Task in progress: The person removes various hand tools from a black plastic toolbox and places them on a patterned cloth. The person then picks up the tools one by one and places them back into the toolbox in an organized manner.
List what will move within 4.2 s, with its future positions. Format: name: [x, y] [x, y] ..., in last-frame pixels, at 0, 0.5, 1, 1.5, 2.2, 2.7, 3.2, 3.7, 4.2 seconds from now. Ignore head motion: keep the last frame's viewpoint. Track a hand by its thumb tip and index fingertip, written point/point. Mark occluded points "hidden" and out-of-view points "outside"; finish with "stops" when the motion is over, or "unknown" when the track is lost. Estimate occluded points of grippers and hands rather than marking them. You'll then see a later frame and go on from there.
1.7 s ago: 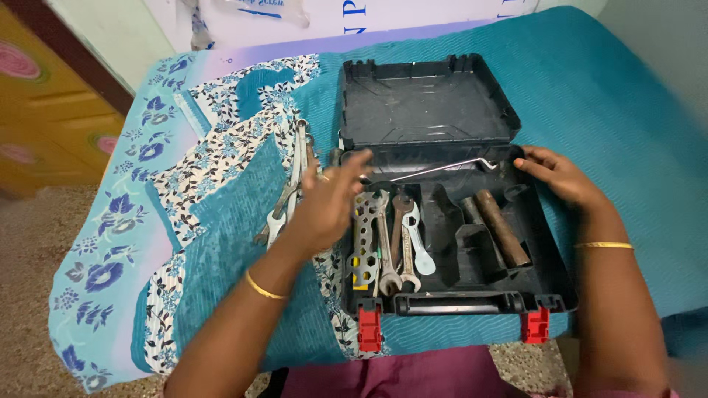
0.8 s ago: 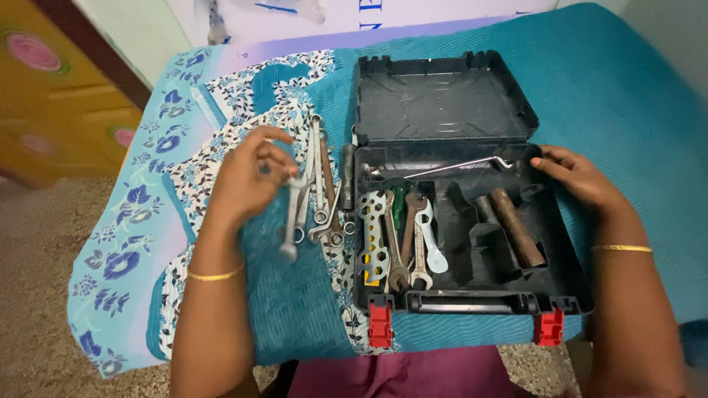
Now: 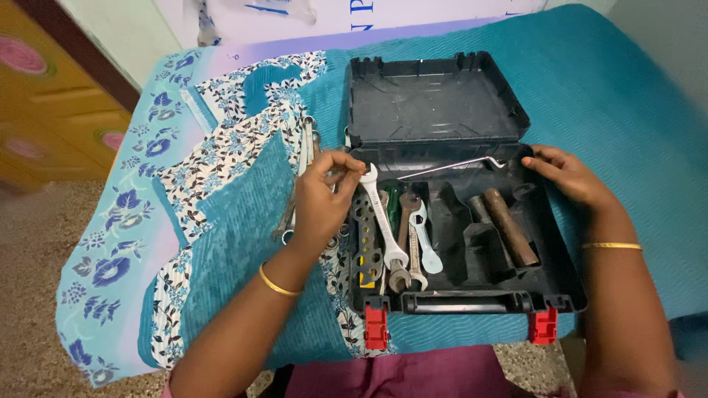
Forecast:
shiny open-end wrench: [382, 217] [420, 246] stops
tarnished open-end wrench: [288, 212] [288, 210] [288, 209] [371, 195] [406, 254] stops
long silver ring spanner: [298, 190] [298, 190] [298, 190] [298, 191] [298, 191] [293, 152] [258, 143] [455, 170] [451, 178]
left hand: [361, 166]/[358, 162] [337, 167]/[349, 158] [300, 186]/[293, 166] [347, 172]/[348, 154] [307, 180]/[290, 170] [290, 173]/[287, 175] [261, 147]/[261, 140] [443, 174]/[454, 164] [319, 126]/[300, 131]
right hand: [526, 162]/[524, 156] [529, 161]/[525, 154] [524, 158]/[526, 151] [526, 164]/[528, 156] [532, 153]/[531, 138] [517, 189]/[528, 148] [522, 185]/[524, 152] [526, 180]/[525, 154] [531, 181]/[526, 156]

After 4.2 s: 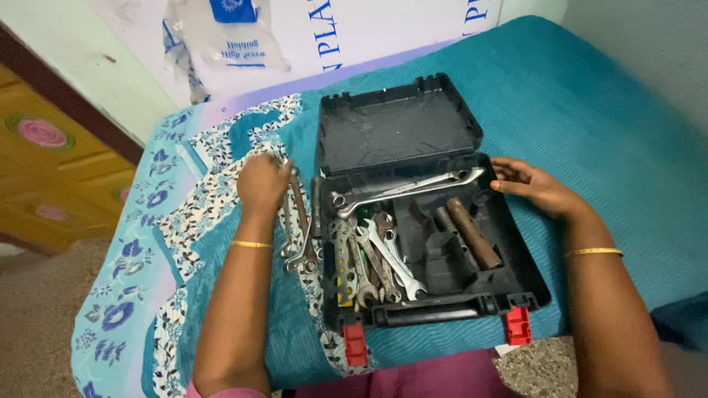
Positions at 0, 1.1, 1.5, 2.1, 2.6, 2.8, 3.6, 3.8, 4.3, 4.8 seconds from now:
silver ring spanner: [285, 210] [391, 159] [409, 185] [416, 183] [416, 183] [416, 183] hidden hidden hidden hidden
rusty long ring spanner: [301, 212] [301, 212] [301, 212] [306, 214] [250, 140] [356, 103] [420, 183] stops
silver offset ring spanner: [306, 235] [306, 235] [306, 235] [306, 235] [306, 235] [306, 235] [306, 235] [306, 235] [285, 221] [267, 195]
left hand: [295, 162]/[280, 169] [380, 165]/[403, 148] [423, 180]/[428, 172] [308, 184]/[291, 176] [263, 134]/[245, 99] [356, 117]/[359, 77] [377, 140]/[384, 132] [308, 180]/[297, 181] [290, 225]/[288, 188] [274, 199]/[276, 195]
right hand: [495, 185]/[490, 162] [496, 181]/[491, 164] [495, 183]/[490, 163] [502, 178]/[501, 166] [497, 176]/[497, 165] [497, 175]/[492, 165] [498, 178]/[491, 171] [499, 177]/[493, 171] [505, 174]/[504, 170] [502, 177]/[499, 172]

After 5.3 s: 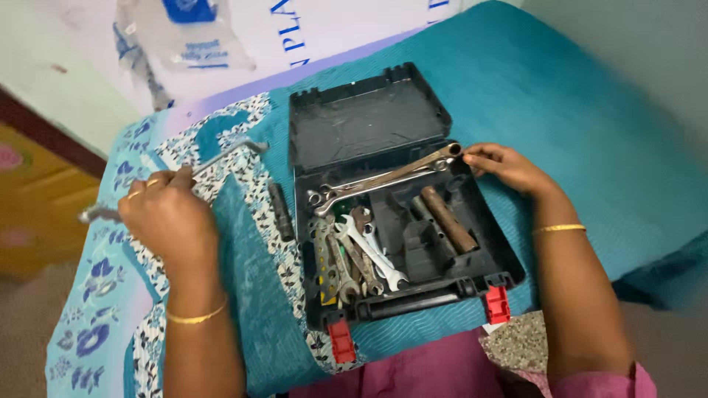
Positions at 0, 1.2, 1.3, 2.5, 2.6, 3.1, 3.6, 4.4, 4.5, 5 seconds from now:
rusty long ring spanner: [389, 175] [389, 175] [389, 175] [389, 175] [389, 175] [389, 175] [389, 175] [389, 175] [389, 175] [409, 167]
silver offset ring spanner: [183, 177] [387, 168] [387, 168] [387, 168] [387, 168] [387, 168] [387, 168] [387, 168] [387, 168] [396, 164]
steel tubular box spanner: [281, 212] [284, 215] [281, 211] [410, 194] [411, 193] [420, 201] stops
slim silver ring spanner: [293, 205] [293, 205] [293, 205] [293, 205] [293, 205] [293, 205] [296, 206] [355, 166] [359, 173] [382, 171]
left hand: [187, 182]/[194, 174] [289, 185]/[273, 177] [281, 177]/[262, 168] [394, 188]/[387, 161] [389, 186]/[387, 157] [378, 204]/[393, 179] [294, 188]/[282, 186] [359, 162]/[372, 154] [369, 165]/[380, 158] [383, 176]/[382, 169]
right hand: [469, 160]/[462, 158] [476, 159]/[470, 155] [477, 157]/[470, 153] [471, 163]/[464, 160] [471, 162]/[464, 159] [477, 162]/[470, 156] [475, 162]/[468, 156] [472, 161]/[466, 156] [470, 163]/[463, 160] [453, 160]/[459, 147]

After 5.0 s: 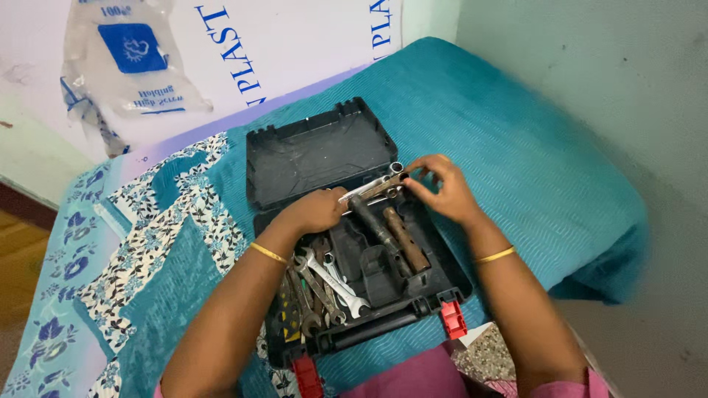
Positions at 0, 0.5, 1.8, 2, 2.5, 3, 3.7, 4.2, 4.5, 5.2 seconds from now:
long silver ring spanner: hidden hidden [339, 209] [317, 211] [215, 231] [212, 234] [193, 258] stops
silver ring spanner: hidden [342, 198] [219, 260] [219, 260] [219, 260] [219, 260] [219, 260] [219, 260] [219, 260] hidden
rusty long ring spanner: [367, 193] [359, 197] [223, 242] stops
silver offset ring spanner: [356, 191] [347, 191] [206, 258] [206, 258] [206, 258] [206, 258] [206, 258] [206, 258] [206, 258] hidden
slim silver ring spanner: [343, 199] [338, 197] hidden hidden [252, 243] stops
thin offset ring spanner: hidden [345, 203] hidden hidden [213, 261] [213, 261] hidden hidden hidden hidden
left hand: [345, 203]/[344, 196] [343, 199]/[344, 194] [310, 228]/[300, 211] [276, 221]/[275, 215] [146, 258]/[148, 261] [167, 261]/[156, 240] [314, 293]/[341, 275] [304, 291]/[345, 270] [316, 284]/[329, 274] [288, 290]/[332, 273]
right hand: [406, 183]/[411, 171] [414, 190]/[402, 192] [421, 190]/[417, 175] [421, 187]/[418, 171] [412, 191]/[411, 182] [406, 224]/[395, 194] [405, 192]/[402, 166] stops

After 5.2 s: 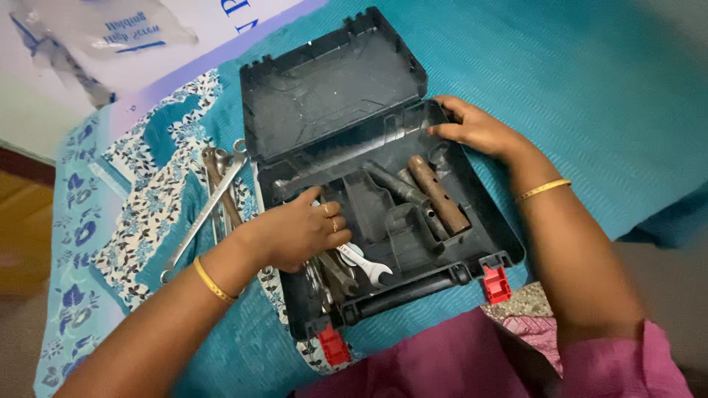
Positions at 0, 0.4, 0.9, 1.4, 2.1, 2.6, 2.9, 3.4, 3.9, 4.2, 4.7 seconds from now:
steel tubular box spanner: [397, 186] [397, 186] [397, 186] [397, 186] [397, 186] [397, 186] [397, 186] [412, 200] [429, 194] [437, 190] [382, 199]
bunch of assorted flat wrenches: [334, 254] [273, 220] [238, 218] [229, 231] stops
rusty tubular box spanner: [438, 196] [438, 196] [438, 196] [438, 196] [413, 196] [215, 238] [250, 230] stops
left hand: [301, 256]/[348, 236] [252, 233]/[256, 199] [259, 224]/[198, 194] [320, 182]/[293, 165] [410, 179]/[391, 155] [210, 196]/[167, 182] [211, 189]/[192, 180] [212, 194]/[191, 181] [220, 196]/[191, 181] [225, 192]/[193, 175] [195, 194]/[168, 182]
right hand: [431, 132]/[424, 107] [435, 136]/[430, 111] [441, 128]/[435, 107] [432, 129]/[432, 107] [447, 104]/[448, 98] [431, 121]/[430, 114] [440, 182]/[415, 155] [391, 172]/[393, 163] [398, 175]/[413, 164] [432, 149]/[443, 143] [392, 196]/[403, 181]

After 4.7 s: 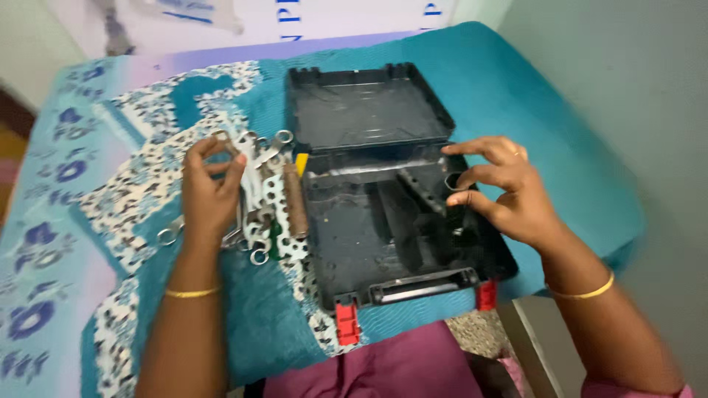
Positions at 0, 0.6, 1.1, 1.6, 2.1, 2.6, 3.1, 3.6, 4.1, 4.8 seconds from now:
steel tubular box spanner: [455, 202] [289, 242] [292, 277] stops
small tubular socket: hidden [457, 213] [457, 213] [465, 212] [465, 221] [333, 215] [282, 208] stops
dark tubular spanner with holes: [418, 191] [418, 191] [418, 191] [418, 191] [418, 191] [418, 191] [418, 191] [418, 191] [432, 190] [286, 177]
left hand: [243, 160]/[214, 142] [234, 151]/[208, 139] [234, 156]/[214, 144] [239, 159]/[220, 145] [234, 153]/[214, 140] [209, 145]/[194, 141] [202, 148]/[188, 142] [213, 152]/[193, 144] [213, 155]/[194, 148] [162, 152]/[158, 148]
right hand: [453, 205]/[465, 195] [286, 186]/[291, 178] [459, 207]/[461, 179] [458, 211]/[485, 205] [464, 205]/[487, 185] [357, 189]/[354, 184] [351, 150]/[354, 135] [439, 220]/[449, 208] [454, 193]/[453, 172] [311, 203]/[313, 188]

